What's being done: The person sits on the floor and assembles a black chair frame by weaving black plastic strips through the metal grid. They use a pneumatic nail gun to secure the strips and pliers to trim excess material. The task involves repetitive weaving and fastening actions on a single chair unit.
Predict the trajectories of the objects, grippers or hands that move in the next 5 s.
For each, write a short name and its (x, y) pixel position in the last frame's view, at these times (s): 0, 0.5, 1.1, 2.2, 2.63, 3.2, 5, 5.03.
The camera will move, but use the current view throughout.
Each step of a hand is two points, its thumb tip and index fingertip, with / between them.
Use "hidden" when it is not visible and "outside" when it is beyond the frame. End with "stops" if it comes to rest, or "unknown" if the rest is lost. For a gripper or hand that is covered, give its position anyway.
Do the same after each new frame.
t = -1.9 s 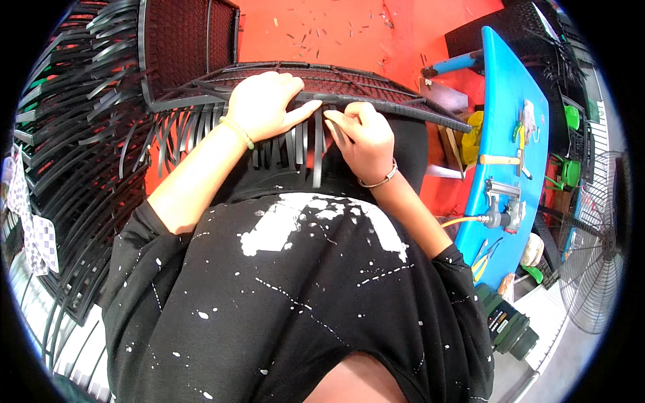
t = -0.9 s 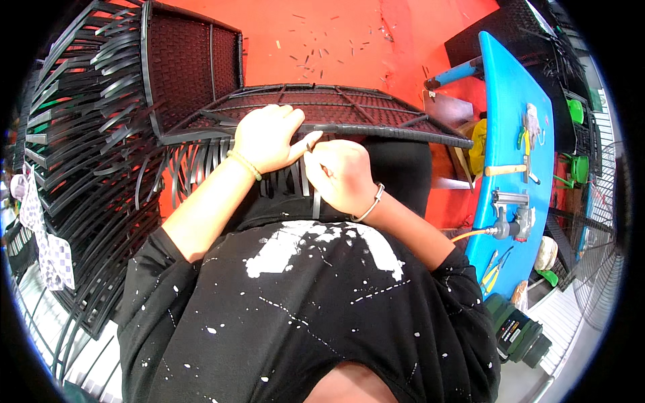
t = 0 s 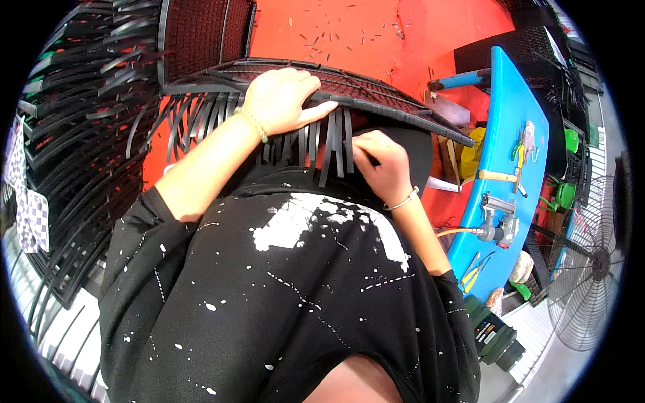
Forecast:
black woven chair frame: (317, 77) (322, 81) (321, 87) (321, 88) (320, 87) (227, 75) (246, 75) (244, 73)
black plastic strip: (349, 139) (344, 111) (357, 91) (361, 91) (355, 89) (330, 95) (338, 90) (337, 91)
left hand: (330, 107)/(305, 94) (329, 108)/(311, 87) (334, 113)/(313, 87) (330, 111)/(310, 86) (331, 111)/(310, 86) (331, 113)/(320, 99) (329, 93)/(319, 91) (327, 90)/(318, 91)
right hand: (353, 148)/(350, 142) (352, 121)/(349, 104) (365, 82)/(361, 74) (364, 90)/(364, 78) (357, 88)/(352, 79) (339, 89)/(339, 86) (340, 104)/(343, 89) (339, 104)/(342, 87)

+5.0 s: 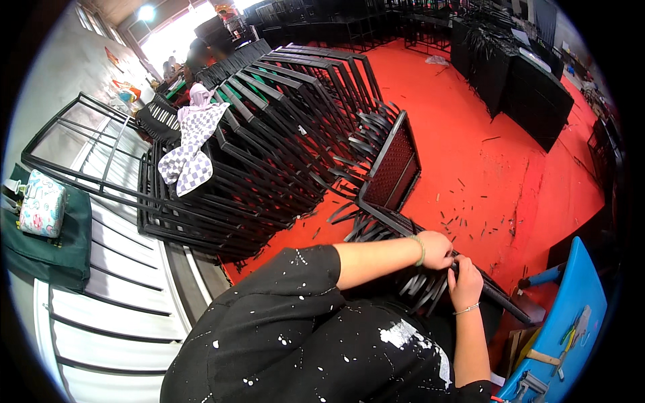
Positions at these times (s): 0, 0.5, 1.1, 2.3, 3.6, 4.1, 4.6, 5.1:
black woven chair frame: (405, 224) (419, 239) (420, 244) (424, 246) (439, 248) (438, 248) (432, 245) (428, 246)

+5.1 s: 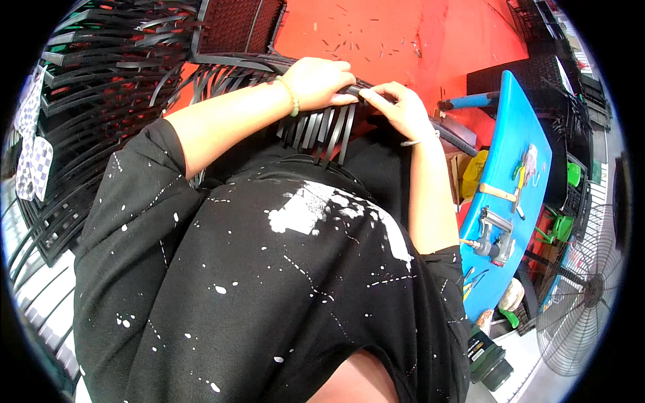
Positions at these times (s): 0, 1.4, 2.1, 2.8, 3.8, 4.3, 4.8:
black woven chair frame: (312, 77) (311, 74) (314, 74) (323, 79) stops
left hand: (352, 101)/(345, 85) (352, 100)/(346, 85) (348, 100)/(345, 85) (357, 85)/(354, 89) (356, 89)/(357, 88) (353, 85)/(353, 87) (359, 88)/(345, 88)

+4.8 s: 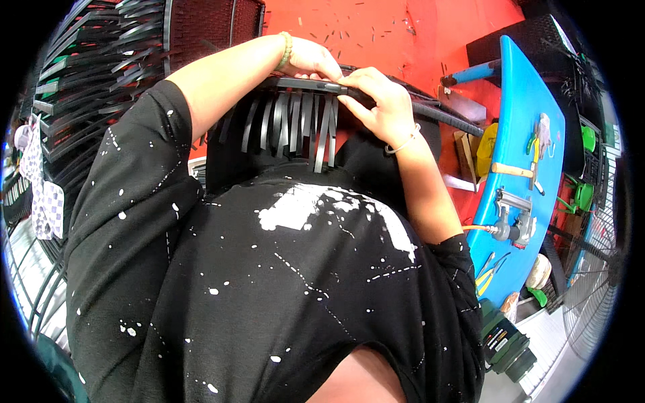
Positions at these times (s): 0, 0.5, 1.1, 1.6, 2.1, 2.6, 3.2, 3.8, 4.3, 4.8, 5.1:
black woven chair frame: (304, 83) (306, 84) (309, 84) (304, 83) (303, 83) (304, 83) (304, 84) (303, 85) (303, 85) (315, 85) (338, 52)
black plastic strip: (339, 85) (346, 86) (347, 87) (347, 83) (351, 83) (354, 84) (350, 87) (353, 88) (353, 86) (350, 89) (343, 94)
left hand: (344, 82)/(329, 85) (348, 87)/(337, 90) (352, 85)/(338, 88) (350, 82)/(335, 84) (350, 82)/(335, 84) (351, 82)/(337, 84) (350, 87)/(325, 93) (350, 87)/(333, 92) (350, 86)/(333, 91) (346, 90)/(325, 92) (336, 96)/(323, 102)
right hand: (343, 99)/(344, 83) (335, 97)/(353, 82) (338, 98)/(357, 81) (339, 89)/(356, 82) (341, 95)/(362, 83) (341, 94)/(362, 84) (340, 95)/(359, 83) (342, 95)/(362, 85) (338, 98)/(361, 85) (338, 96)/(360, 89) (339, 98)/(358, 91)

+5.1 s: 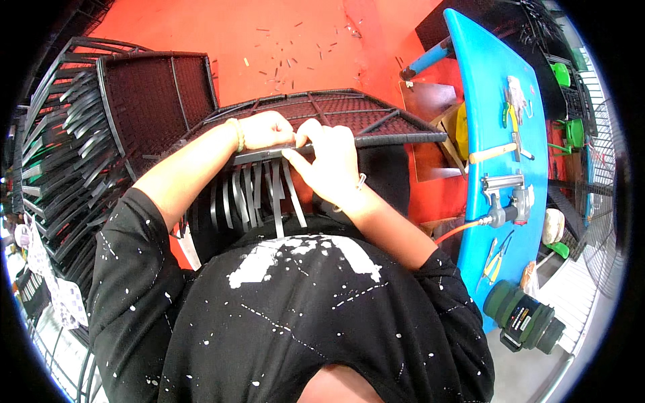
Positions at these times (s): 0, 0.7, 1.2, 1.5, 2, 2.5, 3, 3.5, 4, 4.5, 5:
black woven chair frame: (272, 109) (270, 135) (262, 132) (257, 136) (258, 135) (253, 126) (243, 123) (238, 123) (231, 126) (214, 142) (215, 140)
black plastic strip: (295, 142) (288, 131) hidden hidden hidden hidden hidden hidden hidden hidden hidden
black plastic strip: hidden hidden (293, 188) (293, 188) (293, 188) (295, 182) (280, 157) (272, 145) (279, 125) (261, 126) (287, 126)
left hand: (292, 143)/(283, 151) (288, 121)/(274, 130) (264, 156)/(250, 146) (265, 151)/(249, 139) (269, 142)/(248, 137) (271, 153)/(250, 147) (272, 157)/(250, 152) (272, 155)/(251, 149) (285, 164)/(252, 149) (286, 162)/(254, 146) (286, 161)/(257, 144)
right hand: (288, 154)/(304, 142) (292, 155)/(300, 137) (316, 175)/(316, 163) (315, 191)/(316, 179) (315, 191)/(314, 179) (299, 166)/(291, 153) (276, 160)/(274, 161) (288, 146)/(301, 175) (287, 118)/(290, 90) (293, 128)/(275, 118) (301, 110)/(295, 104)

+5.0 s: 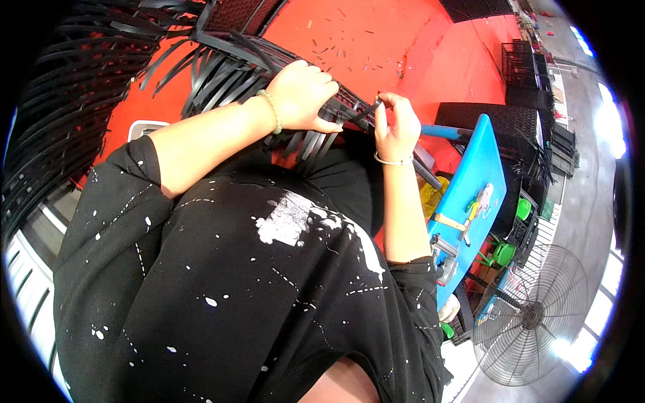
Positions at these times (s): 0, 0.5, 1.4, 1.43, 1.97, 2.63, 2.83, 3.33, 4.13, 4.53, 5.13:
black woven chair frame: (290, 62) (292, 61) (300, 66) (301, 65) (305, 72) (304, 72) (308, 75) (316, 76) (318, 78) (313, 75) (316, 91)
black plastic strip: (374, 107) (368, 116) (362, 114) (363, 114) (356, 115) (355, 114) (351, 114) (344, 112) (346, 113) (342, 110) (352, 103)
left hand: (334, 127)/(322, 95) (332, 126)/(318, 93) (338, 123)/(333, 94) (339, 122)/(337, 96) (342, 121)/(340, 114) (339, 124)/(333, 122) (328, 127)/(322, 124) (326, 119)/(326, 114) (319, 128)/(325, 112) (315, 126)/(319, 117) (344, 99)/(321, 87)
right hand: (378, 103)/(381, 96) (367, 114)/(369, 109) (366, 118)/(367, 109) (366, 118)/(368, 109) (357, 117)/(357, 108) (363, 121)/(360, 107) (353, 121)/(354, 107) (334, 122)/(342, 112) (338, 122)/(348, 118) (338, 116)/(349, 112) (336, 112)/(357, 108)

